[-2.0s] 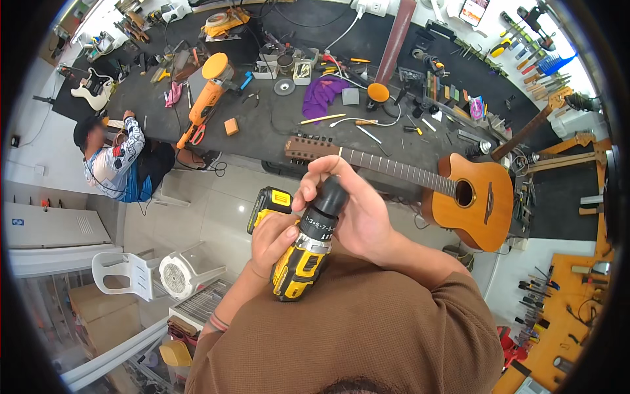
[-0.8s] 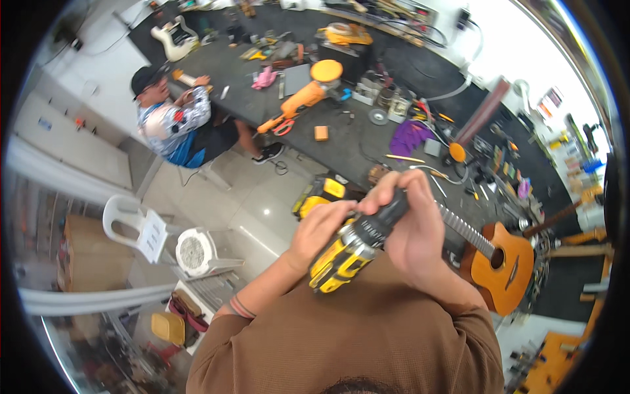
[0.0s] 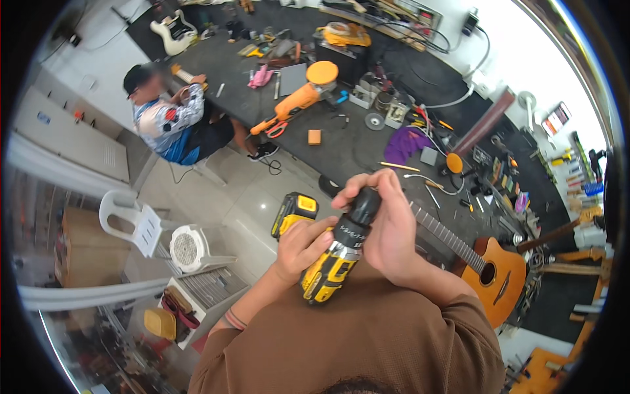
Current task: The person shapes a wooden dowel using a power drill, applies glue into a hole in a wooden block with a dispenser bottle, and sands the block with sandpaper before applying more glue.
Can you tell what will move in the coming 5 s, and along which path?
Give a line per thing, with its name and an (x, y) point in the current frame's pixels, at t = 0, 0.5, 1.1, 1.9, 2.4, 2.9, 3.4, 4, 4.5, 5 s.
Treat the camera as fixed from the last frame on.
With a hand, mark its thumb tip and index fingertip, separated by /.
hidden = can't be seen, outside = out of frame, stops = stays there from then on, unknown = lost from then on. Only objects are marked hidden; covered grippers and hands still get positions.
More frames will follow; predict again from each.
yellow and black cordless drill: (333, 256) (350, 237) (356, 237) (359, 240) (344, 243) (320, 208) (323, 179) (360, 179) (367, 195) (370, 198)
tapered wooden dowel: (400, 166) (400, 166) (400, 166) (400, 166) (400, 166) (406, 170) (401, 164) (411, 135) (422, 106) (424, 106)
left hand: (330, 243)/(333, 232) (339, 230)/(339, 217) (348, 236)/(341, 218) (349, 237)/(345, 225) (331, 229)/(335, 222) (323, 210)/(303, 182) (332, 190)/(313, 150) (359, 171)/(354, 160) (353, 165)/(358, 177) (356, 168)/(360, 178)
right hand: (386, 174)/(370, 185) (394, 168)/(384, 178) (401, 168)/(391, 176) (405, 170)/(391, 180) (365, 178)/(351, 166) (387, 164)/(386, 159) (399, 164)/(393, 165) (406, 126)/(402, 127) (418, 93)/(407, 92) (421, 94)/(409, 94)

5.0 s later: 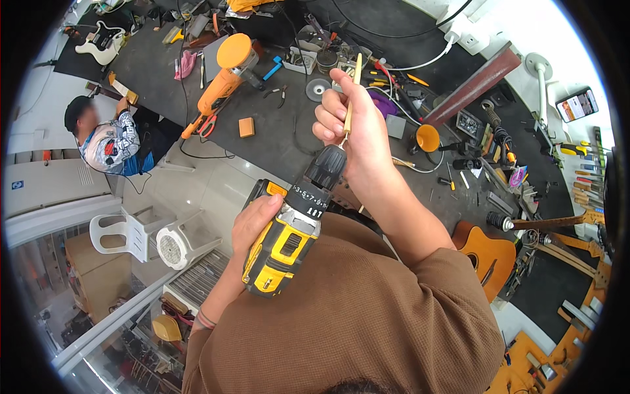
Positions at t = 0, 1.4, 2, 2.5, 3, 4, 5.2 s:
yellow and black cordless drill: (289, 231) (344, 139) (357, 98) (348, 117) (348, 112) (348, 120) (350, 105)
tapered wooden dowel: (352, 95) (392, 48) (396, 34) (388, 45) (387, 54) (384, 56) (382, 57)
left hand: (264, 201)/(280, 201) (346, 144)/(343, 95) (359, 103)/(355, 61) (340, 108)/(340, 91) (336, 94)/(343, 94) (332, 92)/(341, 98) (341, 98)/(344, 79)
right hand: (343, 76)/(328, 74) (395, 33)/(380, 45) (394, 17)/(383, 26) (398, 11)/(389, 10) (398, 13)/(392, 16) stops

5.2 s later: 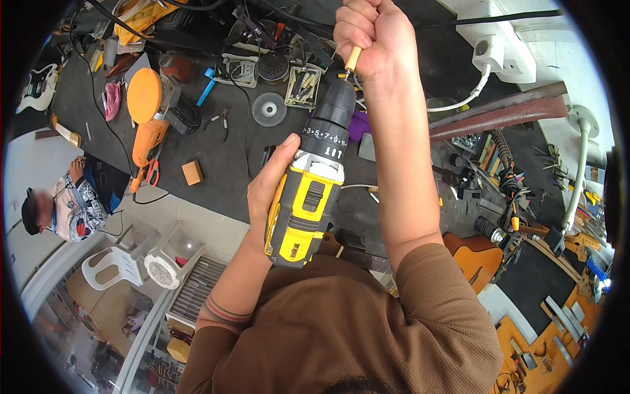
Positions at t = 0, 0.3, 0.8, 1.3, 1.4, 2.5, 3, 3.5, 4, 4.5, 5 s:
yellow and black cordless drill: (308, 189) (309, 189) (309, 189) (310, 190) (309, 190) (308, 189) (307, 189) (300, 187) (265, 226) (236, 165) (244, 146)
tapered wooden dowel: (354, 54) (354, 54) (354, 55) (355, 55) (353, 57) (353, 56) (351, 56) (348, 56) (366, 32) (354, 75) (396, 211)
left hand: (293, 175)/(294, 140) (302, 179)/(296, 139) (300, 176)/(295, 138) (295, 174)/(298, 140) (292, 171)/(297, 139) (309, 176)/(295, 136) (312, 178)/(291, 136) (313, 178)/(275, 130) (238, 202)/(258, 194) (236, 185)/(222, 148) (240, 167)/(229, 135)

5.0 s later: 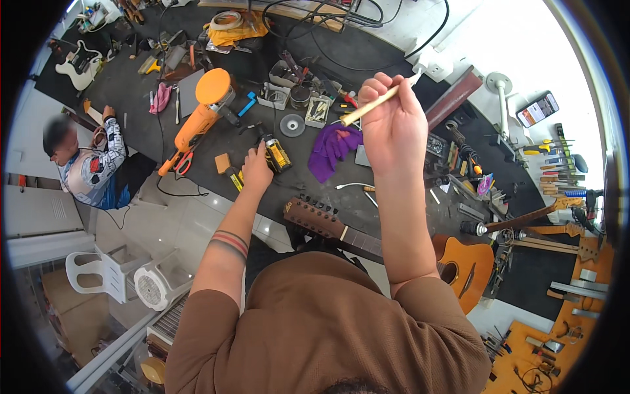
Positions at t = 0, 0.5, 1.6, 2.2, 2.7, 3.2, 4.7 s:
tapered wooden dowel: (380, 99) (342, 138) (156, 354) (173, 353) (160, 372) (144, 348) (356, 320)
left hand: (264, 169)/(261, 142) (286, 207)/(287, 181) (150, 379)/(134, 379) (174, 377)/(156, 385) (148, 349)/(131, 331) (122, 319)/(94, 295) (343, 320)/(347, 313)
right hand: (407, 80)/(397, 80) (383, 103)/(363, 105) (197, 326)/(191, 315) (197, 318)/(191, 309) (214, 328)/(210, 320) (212, 323)/(211, 317) (352, 323)/(356, 313)

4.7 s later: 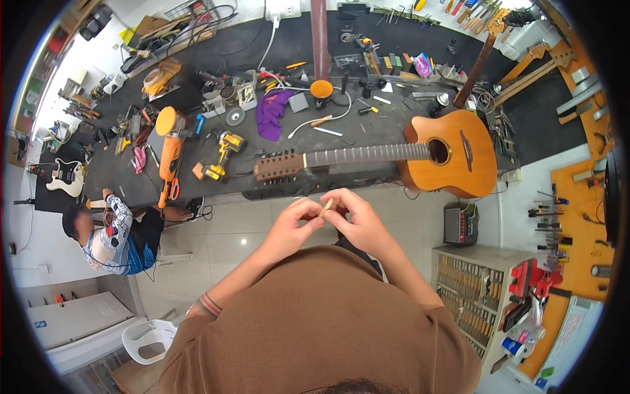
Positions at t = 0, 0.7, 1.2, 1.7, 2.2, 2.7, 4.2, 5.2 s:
tapered wooden dowel: (326, 207) (328, 150) (330, 159) (324, 136) (322, 125) stops
small wooden block: (199, 170) (199, 170) (199, 170) (199, 170) (199, 170) (199, 170) (167, 206) (344, 225)
left hand: (325, 220)/(326, 214) (324, 153)/(320, 148) (337, 165)/(329, 151) (301, 254)/(292, 240) (300, 302)/(298, 298) (257, 283)/(258, 278) (152, 231)/(142, 206) (330, 248)/(336, 221)
right hand: (327, 214)/(325, 203) (346, 187)/(343, 176) (346, 178)/(339, 157) (338, 138)/(334, 135) (313, 162)/(305, 153) (263, 181)/(253, 169) (143, 219)/(147, 198) (328, 247)/(349, 216)

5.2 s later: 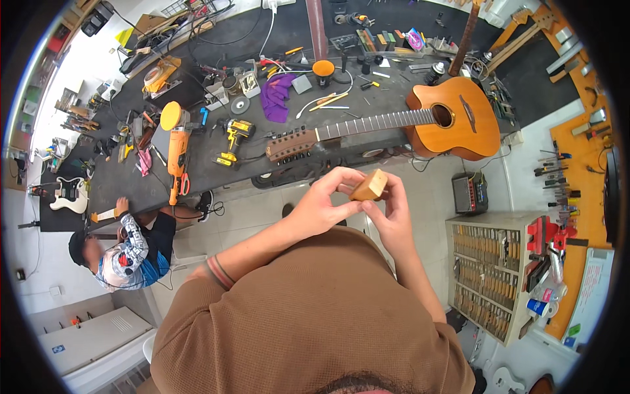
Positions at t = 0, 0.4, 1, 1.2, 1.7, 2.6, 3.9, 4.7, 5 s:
small wooden block: (369, 186) (387, 166) (365, 121) (353, 117) (353, 111) (334, 100) (349, 94) (281, 107) (263, 154)
white glue dispenser bottle: hidden hidden (305, 54) (305, 54) (305, 54) (305, 54) (302, 51) (213, 125) (227, 212)
left hand: (362, 205)/(364, 177) (364, 178)/(372, 162) (349, 126)/(359, 109) (351, 120)/(360, 108) (355, 111)/(353, 106) (344, 103)/(335, 95) (306, 60)/(304, 54) (226, 143)/(202, 140) (248, 220)/(216, 220)
right hand: (359, 205)/(375, 173) (376, 175)/(394, 151) (358, 128)/(369, 98) (352, 130)/(360, 103) (357, 114)/(358, 98) (352, 100)/(347, 96) (337, 98)/(343, 76) (275, 111)/(253, 88) (259, 159)/(231, 150)

